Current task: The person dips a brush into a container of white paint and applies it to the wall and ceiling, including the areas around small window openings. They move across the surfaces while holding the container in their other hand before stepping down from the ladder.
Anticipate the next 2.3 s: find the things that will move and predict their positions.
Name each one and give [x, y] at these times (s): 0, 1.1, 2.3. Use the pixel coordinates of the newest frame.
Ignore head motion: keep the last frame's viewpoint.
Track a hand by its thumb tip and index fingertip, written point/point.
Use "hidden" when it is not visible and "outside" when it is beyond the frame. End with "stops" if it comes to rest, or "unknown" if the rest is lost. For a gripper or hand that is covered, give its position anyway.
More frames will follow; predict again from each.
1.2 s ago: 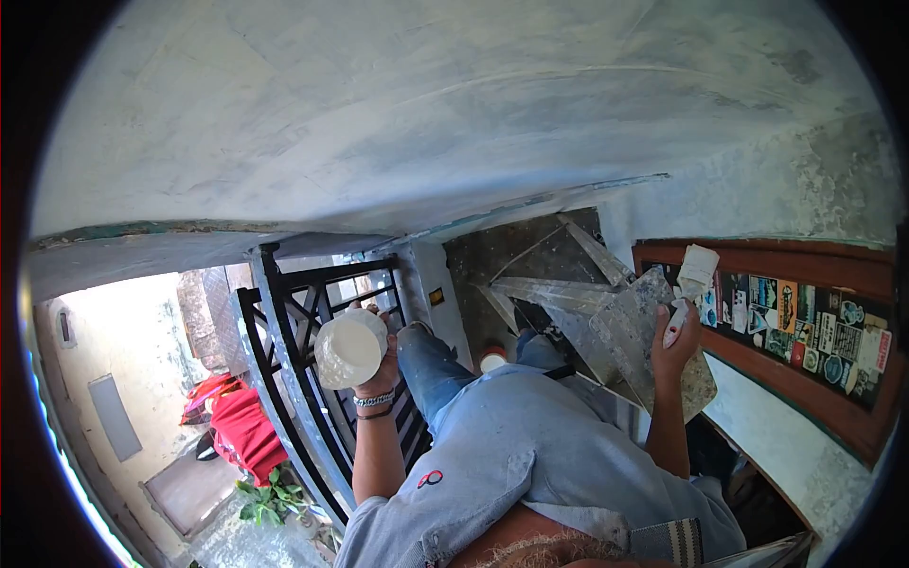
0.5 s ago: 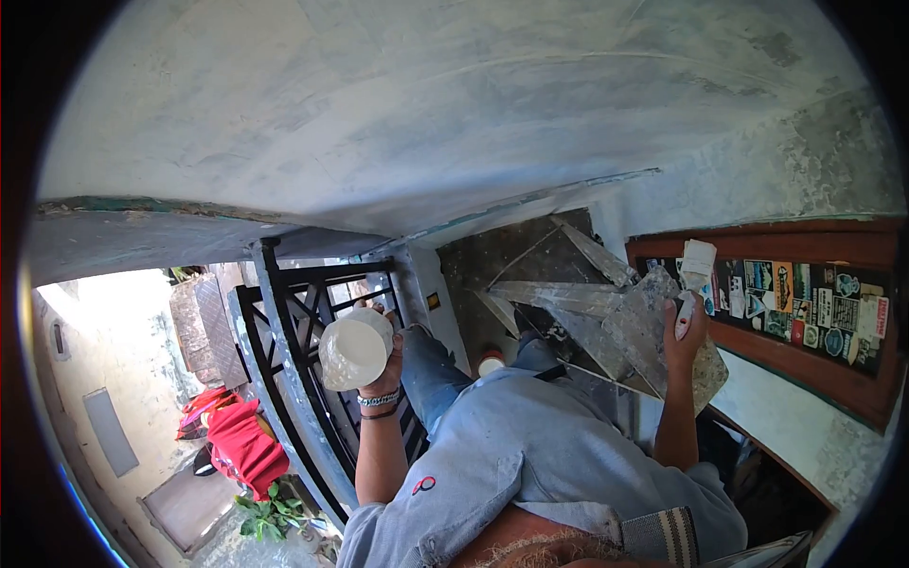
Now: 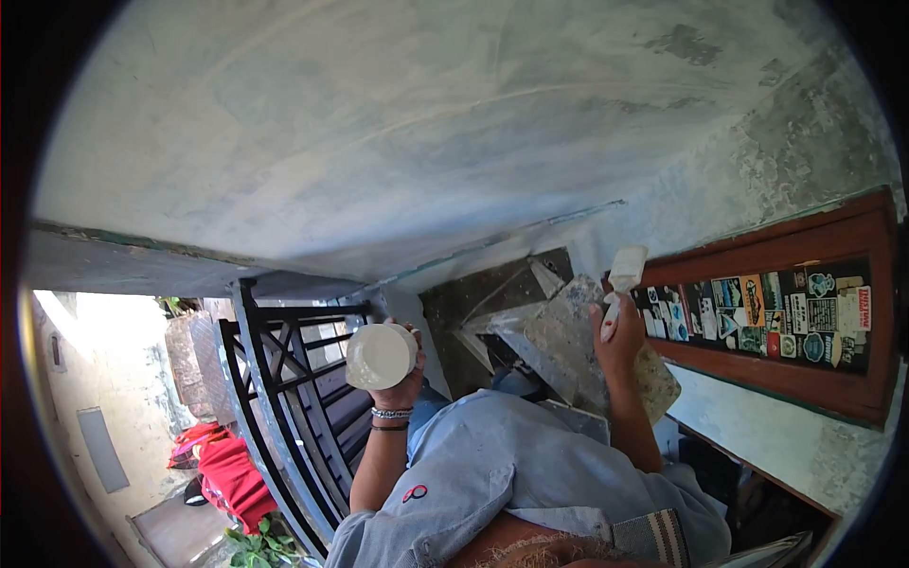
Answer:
white plastic paint container: [381, 356] [577, 295] [599, 329]
white paintbrush: [622, 281] [633, 263] [643, 289]
left hand: [363, 348]/[390, 321] [534, 261]/[582, 264] [310, 381]/[283, 372]
right hand: [594, 312]/[616, 297] [621, 290]/[629, 284] [640, 314]/[641, 302]

